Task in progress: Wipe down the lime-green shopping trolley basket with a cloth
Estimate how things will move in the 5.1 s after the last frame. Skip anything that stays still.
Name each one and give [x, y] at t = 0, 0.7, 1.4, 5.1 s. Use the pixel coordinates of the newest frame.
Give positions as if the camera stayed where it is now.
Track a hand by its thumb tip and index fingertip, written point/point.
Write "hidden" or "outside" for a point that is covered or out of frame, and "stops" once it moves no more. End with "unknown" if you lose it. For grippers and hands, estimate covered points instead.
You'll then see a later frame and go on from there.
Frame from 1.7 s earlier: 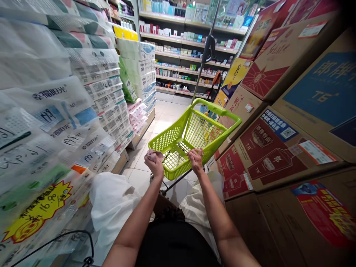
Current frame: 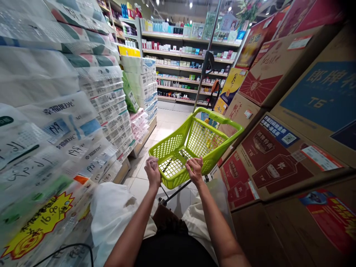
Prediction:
pink cloth: [152, 163] [150, 160] [157, 164] [156, 179]
left hand: [156, 164]/[153, 163] [156, 162]/[154, 161] [161, 166]/[163, 166] [151, 168]/[150, 171]
right hand: [186, 164]/[186, 168] [190, 166]/[191, 171] [189, 164]/[189, 168] [172, 178]/[173, 184]

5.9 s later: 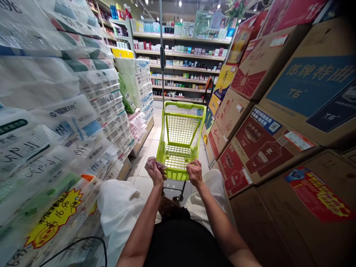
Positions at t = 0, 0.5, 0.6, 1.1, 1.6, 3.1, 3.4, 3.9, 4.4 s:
pink cloth: [156, 166] [155, 159] [157, 161] [162, 139] [164, 162] [175, 171] [167, 170] [172, 170] [167, 170]
left hand: [154, 161]/[152, 164] [157, 161]/[156, 161] [160, 161]/[159, 159] [164, 143]/[165, 138] [166, 164]/[169, 159] [185, 172]/[189, 168] [177, 170]/[182, 165] [179, 172]/[182, 164] [175, 170]/[179, 164]
right hand: [188, 165]/[186, 173] [177, 169]/[179, 174] [178, 170]/[179, 174] [185, 170]/[186, 175] [185, 170]/[186, 175] [203, 168]/[196, 161] [208, 168]/[200, 160] [210, 167]/[203, 159] [206, 168]/[199, 161]

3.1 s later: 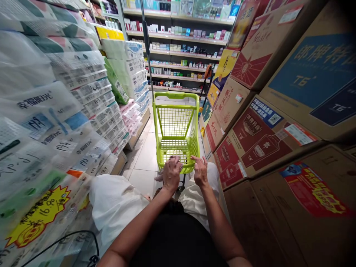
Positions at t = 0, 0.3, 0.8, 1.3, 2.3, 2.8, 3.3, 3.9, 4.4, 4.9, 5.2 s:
lime-green shopping trolley: [176, 135] [177, 135] [178, 135] [178, 135] [176, 133] [173, 135] [165, 135] stops
pink cloth: [169, 167] [160, 166] [165, 166] [160, 166] [165, 163] [160, 148] [160, 146] [144, 139] [134, 128] [141, 138] [139, 137]
left hand: [178, 168]/[183, 163] [170, 166]/[175, 161] [172, 167]/[175, 160] [168, 166]/[172, 160] [162, 154]/[164, 153] [162, 151]/[161, 147] [160, 149]/[160, 143] [150, 148]/[152, 139] [139, 135]/[138, 128] [141, 143]/[140, 136] [137, 144]/[136, 133]
right hand: [197, 164]/[190, 157] [202, 164]/[195, 156] [204, 163]/[198, 155] [200, 164]/[194, 156] [189, 160]/[183, 165] [194, 162]/[190, 168] [189, 158]/[183, 159] [183, 158]/[179, 160] stops

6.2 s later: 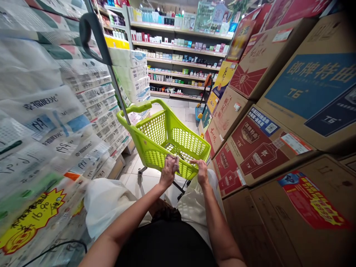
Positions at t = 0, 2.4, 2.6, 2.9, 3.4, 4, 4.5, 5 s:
pink cloth: [172, 162] [139, 145] [145, 151] [145, 149] [170, 144] [134, 137] [132, 143] hidden
left hand: [173, 167]/[174, 160] [144, 150]/[142, 144] [145, 150]/[142, 144] [146, 150]/[144, 143] [169, 155]/[174, 147] [141, 144]/[134, 134] [143, 153]/[132, 145] unknown
right hand: [201, 163]/[190, 164] [190, 153]/[181, 153] [189, 153]/[180, 153] [187, 154]/[181, 155] [198, 154]/[189, 154] [183, 156]/[185, 159] [175, 148]/[176, 149] [176, 149]/[176, 150]

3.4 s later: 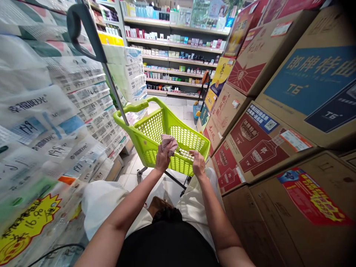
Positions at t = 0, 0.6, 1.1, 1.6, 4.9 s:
lime-green shopping trolley: [162, 139] [161, 138] [162, 140] [166, 142] [176, 143]
pink cloth: [169, 144] [130, 137] [129, 144] hidden [159, 164]
left hand: [167, 155]/[172, 147] [138, 145]/[131, 135] [140, 154]/[129, 146] unknown
right hand: [197, 153]/[188, 153] [182, 156]/[183, 158] [174, 147]/[174, 149] [175, 148]/[175, 150] [176, 151]/[175, 152]

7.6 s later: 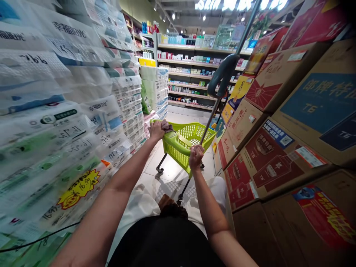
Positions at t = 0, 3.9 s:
right hand: [195, 148]/[190, 152] [205, 147]/[200, 150]

